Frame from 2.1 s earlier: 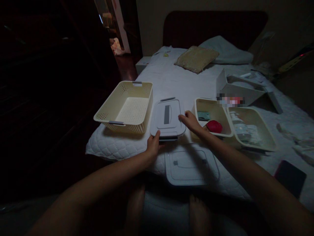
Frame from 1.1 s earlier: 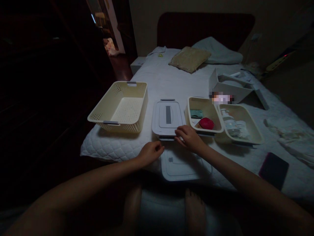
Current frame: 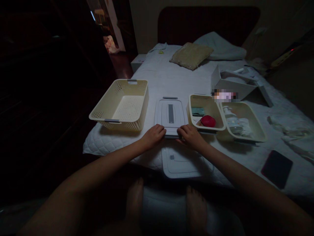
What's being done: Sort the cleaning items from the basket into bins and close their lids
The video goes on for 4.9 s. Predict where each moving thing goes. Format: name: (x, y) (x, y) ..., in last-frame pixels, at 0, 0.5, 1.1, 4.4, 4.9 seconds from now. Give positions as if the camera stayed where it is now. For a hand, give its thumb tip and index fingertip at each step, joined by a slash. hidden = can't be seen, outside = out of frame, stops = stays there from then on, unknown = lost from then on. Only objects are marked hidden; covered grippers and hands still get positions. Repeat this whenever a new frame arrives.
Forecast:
small white lid with grey handle: (171, 116) (171, 116) (171, 116) hidden (158, 99)
small cream bin with grey latches: (171, 136) (170, 136) (170, 136) hidden (158, 116)

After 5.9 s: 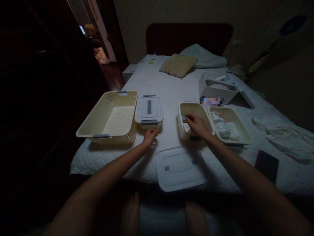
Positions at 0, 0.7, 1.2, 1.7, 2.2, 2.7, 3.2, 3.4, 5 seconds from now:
cream bin with red item and green cloth: (194, 121) (194, 122) (192, 121) (187, 128) stops
white lid with grey handle: (181, 168) (181, 168) (181, 168) (181, 168) (181, 168) (180, 170) (178, 168) (176, 168) (176, 129)
left hand: (159, 129)/(156, 133) (183, 123)/(181, 124) (178, 123)/(175, 123) (174, 128)/(171, 131) (163, 154)/(156, 155) (157, 158)/(155, 163) (156, 155)/(156, 158) (155, 150)/(155, 155) (153, 118)/(152, 113)
right hand: (186, 118)/(184, 117) (208, 124)/(210, 125) (205, 124)/(206, 123) (199, 129)/(200, 131) (204, 158)/(208, 163) (203, 161)/(204, 165) (203, 163)/(203, 166) (202, 165)/(201, 167) unknown

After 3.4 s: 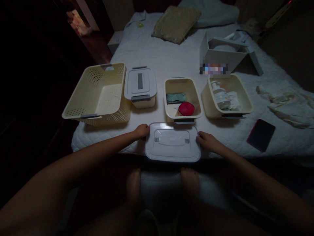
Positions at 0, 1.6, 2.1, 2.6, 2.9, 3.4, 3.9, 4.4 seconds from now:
white lid with grey handle: (172, 142) (168, 102) (196, 79) (176, 93) (169, 98) (169, 97) (182, 87) (185, 93)
left hand: (150, 127)/(150, 131) (141, 90)/(140, 85) (152, 77)/(152, 84) (152, 71)/(158, 81) (155, 93)/(156, 88) (154, 92)/(152, 87) (166, 86)/(162, 88) (167, 97)/(167, 98)

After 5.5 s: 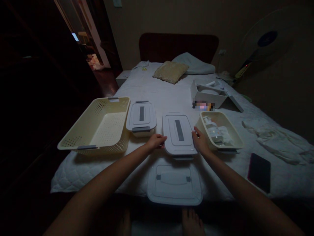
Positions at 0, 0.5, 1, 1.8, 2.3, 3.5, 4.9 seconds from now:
cream bin with red item and green cloth: (182, 157) (182, 157) (182, 157) (180, 159) (181, 160) (180, 157) (181, 147)
left hand: (167, 137)/(165, 140) (174, 159)/(174, 152) (169, 155)/(173, 154) (172, 156)/(171, 154) (173, 161)/(171, 154) (174, 160)/(171, 154) (179, 145)/(178, 143)
right hand: (193, 131)/(194, 127) (192, 137)/(190, 133) (188, 160)/(184, 150) (185, 158)/(186, 153) (185, 158)/(189, 153) (182, 157)/(188, 152) (193, 125)/(192, 129)

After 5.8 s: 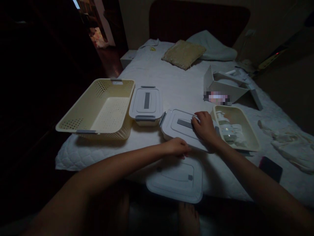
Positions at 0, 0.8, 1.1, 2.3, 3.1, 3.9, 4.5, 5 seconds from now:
cream bin with red item and green cloth: (185, 138) (186, 143) (188, 143) (186, 146) (190, 144) (185, 143) stops
white lid with grey handle: (186, 126) (190, 128) (190, 127) (190, 121) (195, 121) (185, 118) stops
left hand: (191, 149)/(189, 153) (174, 110)/(175, 112) (172, 111)/(174, 111) (174, 129)/(170, 129) (176, 123)/(177, 126) (178, 141)/(177, 137) (176, 138)/(179, 137) (177, 143)/(177, 141)
right hand: (194, 118)/(194, 114) (212, 136)/(214, 139) (213, 134)/(213, 136) (206, 116)/(212, 110) (212, 128)/(209, 132) (194, 146)/(193, 141) (193, 145)/(189, 138) (190, 147)/(192, 141)

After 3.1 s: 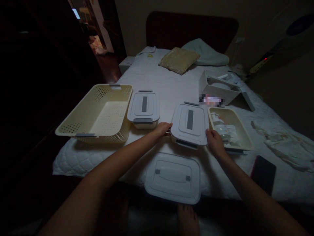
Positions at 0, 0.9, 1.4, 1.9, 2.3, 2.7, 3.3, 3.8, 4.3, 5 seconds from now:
cream bin with red item and green cloth: (186, 144) (182, 144) (181, 145) (183, 146) (183, 146) (182, 144) (184, 141) (183, 140) (184, 138) (176, 122)
white lid with grey handle: (190, 122) (181, 120) (181, 120) (182, 122) (182, 123) (181, 122) (181, 120) (182, 119) (182, 116) (174, 104)
left hand: (172, 124)/(174, 128) (175, 142)/(174, 138) (173, 139)/(176, 138) (174, 144)/(174, 142) (173, 145)/(174, 142) (175, 147)/(174, 142) (172, 139)/(169, 130) (175, 136)/(174, 135) (175, 134)/(175, 136) (167, 118)/(168, 121)
right hand: (206, 129)/(204, 132) (190, 147)/(189, 142) (189, 145)/(185, 139) (186, 148)/(188, 142) (185, 148)/(188, 142) (183, 147)/(187, 142) (197, 129)/(198, 126) (197, 117)/(194, 122) (195, 119)/(195, 121) (186, 102)/(186, 107)

